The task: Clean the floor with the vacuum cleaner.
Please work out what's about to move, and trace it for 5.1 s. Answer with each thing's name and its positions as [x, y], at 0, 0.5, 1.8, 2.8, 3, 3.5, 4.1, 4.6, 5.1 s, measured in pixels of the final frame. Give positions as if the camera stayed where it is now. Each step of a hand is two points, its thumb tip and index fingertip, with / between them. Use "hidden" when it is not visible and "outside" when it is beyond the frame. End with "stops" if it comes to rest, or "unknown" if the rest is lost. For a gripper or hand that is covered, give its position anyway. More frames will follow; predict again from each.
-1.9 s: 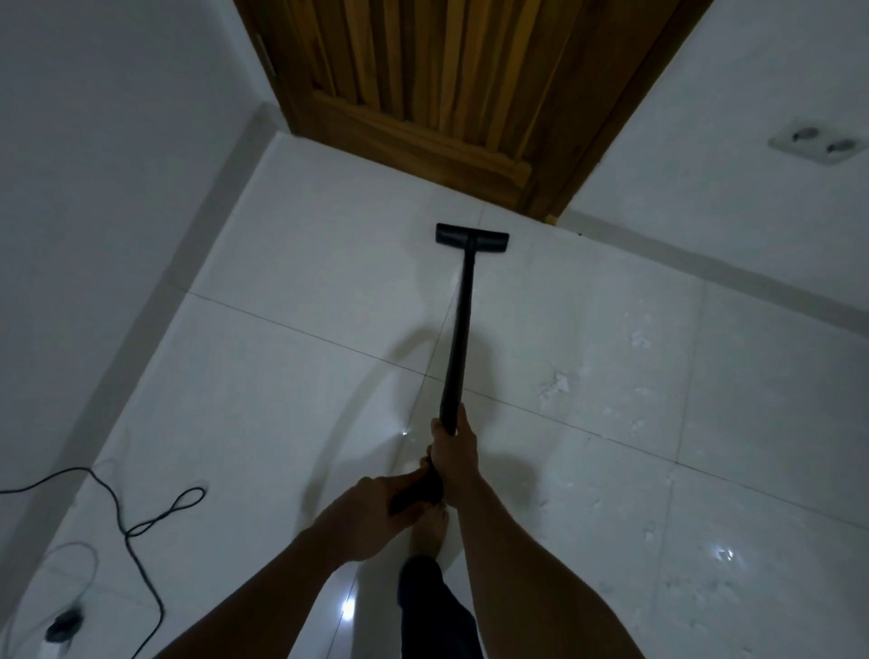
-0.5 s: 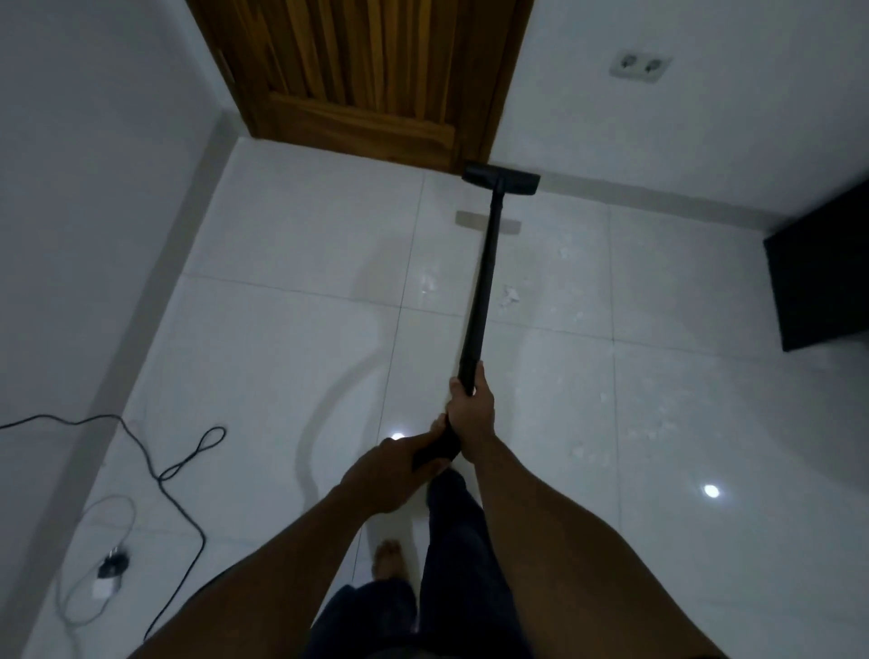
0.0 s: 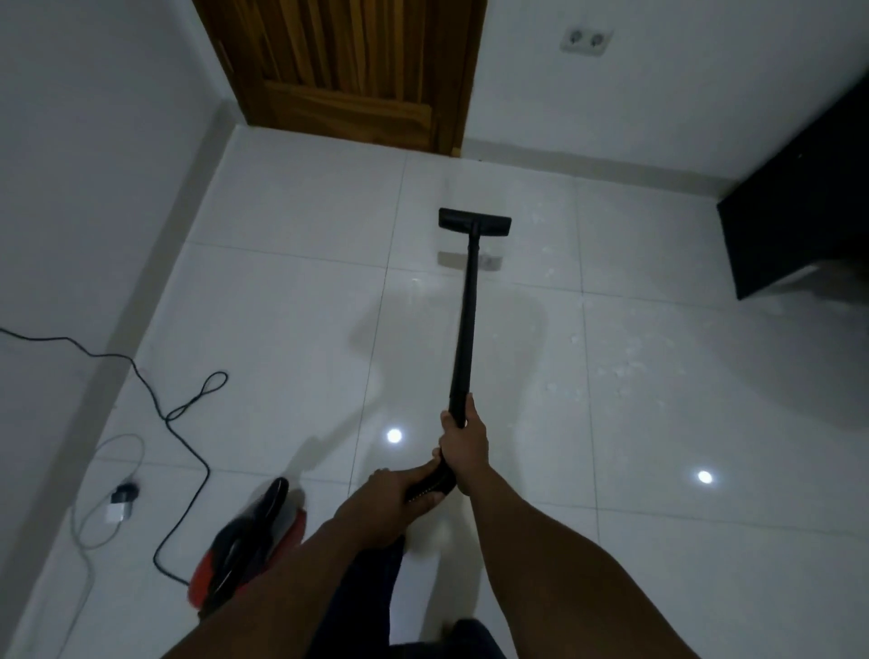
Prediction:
black vacuum wand with floor nozzle: [467, 326] [517, 566] outside [562, 470] [546, 417] [520, 321] [523, 208] [518, 161] [518, 151]
red and black vacuum canister: [242, 554] outside [264, 583] [264, 583] [264, 583] [269, 557] hidden hidden hidden
left hand: [443, 491]/[451, 457] outside outside [604, 639]/[573, 640] [574, 563]/[544, 551] [538, 416]/[525, 415] [544, 271]/[536, 280] [525, 214]/[520, 213] [524, 205]/[521, 200]
right hand: [440, 412]/[465, 394] [493, 658]/[515, 613] outside [553, 559]/[560, 531] [540, 503]/[547, 481] [511, 386]/[516, 375] [514, 268]/[516, 265] [506, 218]/[515, 218] [506, 206]/[514, 202]

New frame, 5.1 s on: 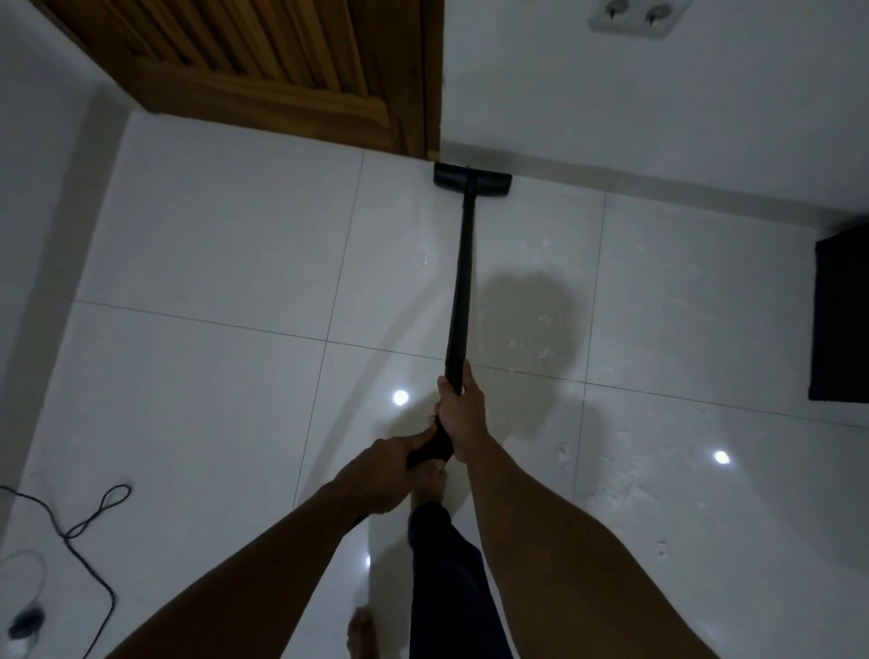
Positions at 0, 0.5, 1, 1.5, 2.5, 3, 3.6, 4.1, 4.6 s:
black vacuum wand with floor nozzle: [462, 292] [454, 450] outside outside outside outside outside outside outside
left hand: [438, 454]/[444, 419] outside/[408, 651] outside outside outside outside outside outside outside
right hand: [438, 378]/[460, 356] [426, 541]/[454, 504] outside outside outside outside outside outside outside

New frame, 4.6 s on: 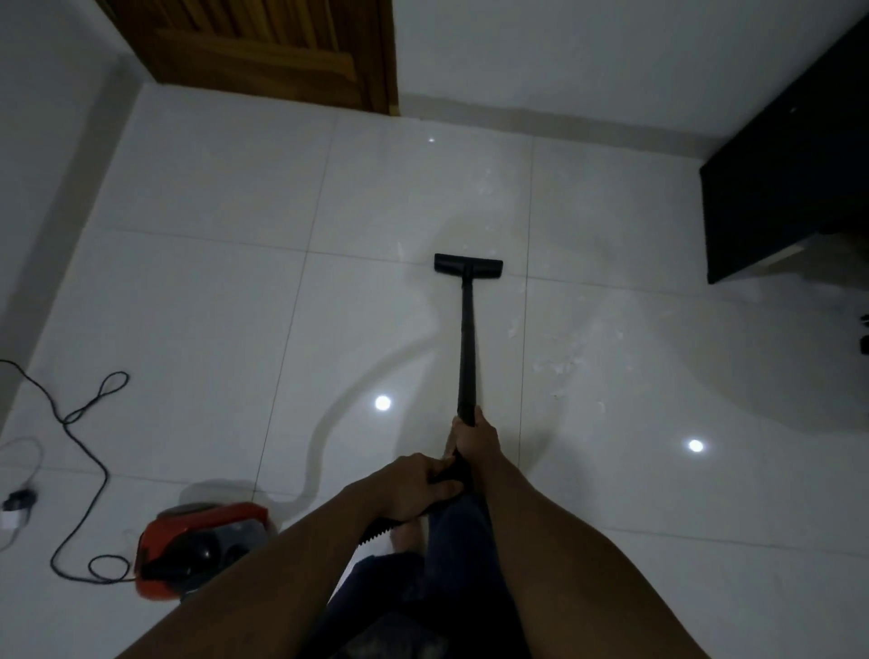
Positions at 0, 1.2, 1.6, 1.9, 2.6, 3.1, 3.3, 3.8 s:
black vacuum wand with floor nozzle: [467, 353] [477, 113] [465, 103] [461, 125] [476, 312] [521, 540] [518, 639] outside
red and black vacuum canister: [201, 550] hidden hidden hidden [198, 510] outside outside outside
left hand: [463, 477]/[460, 466] [485, 175]/[478, 171] [465, 161]/[461, 153] [455, 203]/[454, 196] [447, 470]/[453, 442] outside outside outside
right hand: [451, 419]/[457, 409] [471, 175]/[483, 175] [453, 166]/[457, 165] [449, 196]/[449, 194] [454, 396]/[470, 377] [488, 619]/[510, 581] outside outside

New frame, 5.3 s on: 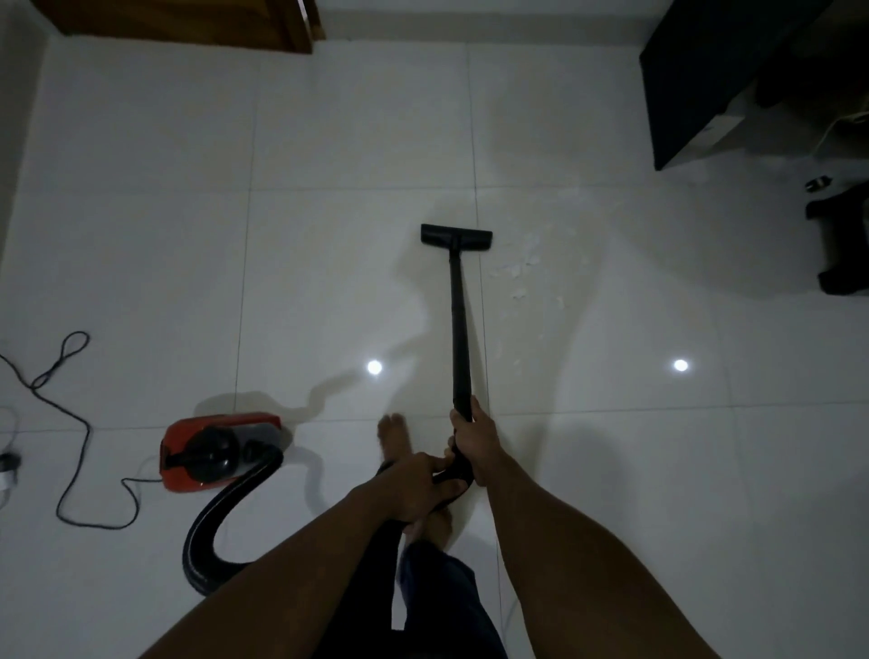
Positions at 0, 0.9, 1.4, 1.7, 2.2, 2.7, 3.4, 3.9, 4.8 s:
black vacuum wand with floor nozzle: [459, 333] [454, 109] [464, 24] outside [458, 10] [459, 79] [520, 308] [503, 514] [474, 596]
red and black vacuum canister: [220, 451] [224, 227] [285, 107] [285, 104] [284, 98] [221, 227] [249, 445] [223, 573] [251, 568]
left hand: [466, 477]/[458, 470] [462, 186]/[457, 204] [469, 80]/[468, 93] [461, 48]/[459, 58] [453, 71]/[454, 80] [433, 197]/[441, 192] [509, 490]/[505, 450] outside outside
right hand: [450, 416]/[466, 394] [450, 183]/[451, 176] [459, 101]/[473, 101] [454, 72]/[468, 71] [446, 89]/[464, 87] [438, 181]/[460, 170] [493, 401]/[515, 376] [470, 595]/[492, 563] outside/[466, 656]

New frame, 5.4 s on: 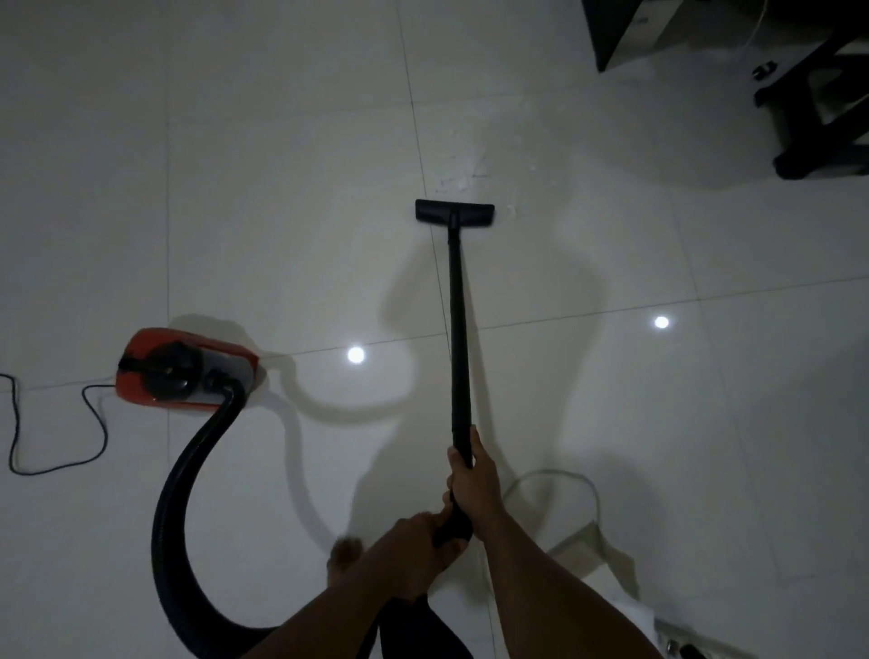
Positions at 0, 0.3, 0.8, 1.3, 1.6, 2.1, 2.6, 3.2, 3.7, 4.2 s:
black vacuum wand with floor nozzle: [459, 344] [470, 287] [455, 151] [435, 33] outside outside outside outside [446, 52] [456, 268]
red and black vacuum canister: [186, 370] [194, 333] [189, 220] [185, 109] [212, 27] outside outside [162, 52] [123, 192] [122, 326]
left hand: [463, 532]/[463, 509] [448, 406]/[445, 394] [478, 265]/[456, 271] [453, 111]/[449, 141] [455, 24]/[440, 73] outside outside [413, 29]/[418, 46] [430, 207]/[428, 196] [419, 480]/[430, 450]
right hand: [449, 452]/[470, 426] [466, 386]/[486, 365] [457, 242]/[475, 229] [432, 124]/[446, 112] [431, 59]/[447, 59] outside outside [412, 30]/[432, 24] [428, 173]/[455, 157] [429, 383]/[459, 359]

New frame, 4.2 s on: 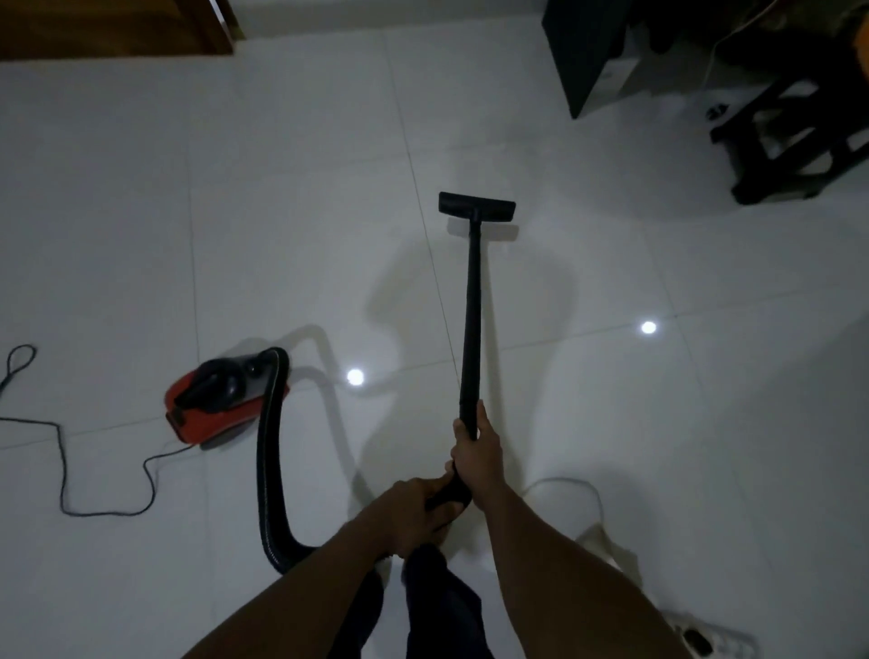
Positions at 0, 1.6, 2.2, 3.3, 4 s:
black vacuum wand with floor nozzle: [472, 330] [514, 386] [549, 263] [495, 60] [483, 5]
red and black vacuum canister: [224, 397] [272, 414] [318, 335] [350, 123] [368, 70]
left hand: [460, 504]/[464, 480] [502, 538]/[496, 512] [567, 375]/[557, 386] [521, 115]/[517, 127] [507, 54]/[499, 62]
right hand: [455, 422]/[477, 400] [484, 465]/[505, 448] [536, 340]/[551, 327] [500, 126]/[510, 124] [487, 73]/[496, 70]

